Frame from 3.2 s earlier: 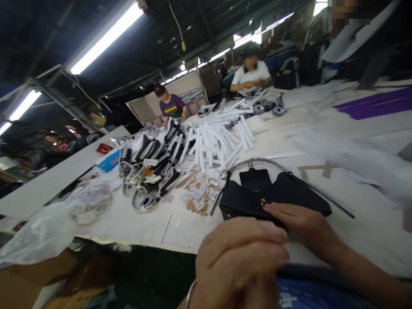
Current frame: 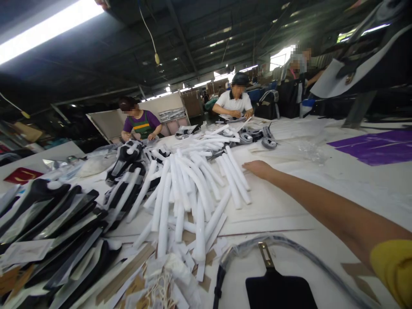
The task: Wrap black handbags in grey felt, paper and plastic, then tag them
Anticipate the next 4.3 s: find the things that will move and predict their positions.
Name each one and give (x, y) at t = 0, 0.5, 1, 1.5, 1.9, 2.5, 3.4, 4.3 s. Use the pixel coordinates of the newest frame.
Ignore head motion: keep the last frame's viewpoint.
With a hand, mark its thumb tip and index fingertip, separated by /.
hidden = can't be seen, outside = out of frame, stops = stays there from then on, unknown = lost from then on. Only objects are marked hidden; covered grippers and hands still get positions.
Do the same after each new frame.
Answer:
black handbag: (281, 297) (281, 297) outside outside outside outside outside outside
thin grey felt sheet: (245, 160) (282, 141) hidden hidden hidden hidden hidden hidden
right hand: (242, 171)/(241, 167) (299, 144)/(300, 143) outside outside outside outside outside unknown

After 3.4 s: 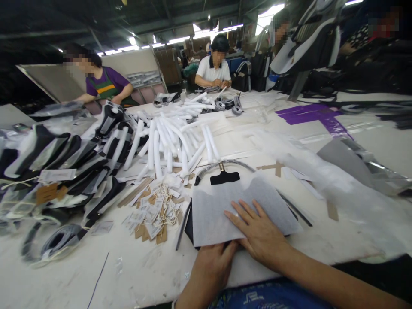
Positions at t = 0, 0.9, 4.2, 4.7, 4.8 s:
left hand: (229, 255)/(238, 240) (242, 237)/(237, 211) unknown
right hand: (234, 236)/(225, 213) (249, 226)/(236, 217) unknown

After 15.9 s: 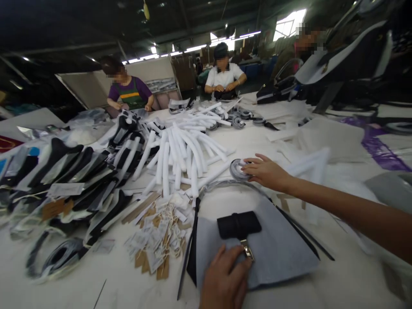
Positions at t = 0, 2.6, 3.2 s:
white rectangular foam pad: hidden (251, 144) (248, 248)
left hand: (240, 271)/(252, 260) (244, 271)/(255, 260) (239, 272)/(246, 272)
right hand: (249, 174)/(242, 172) (267, 161)/(255, 131) (249, 266)/(232, 249)

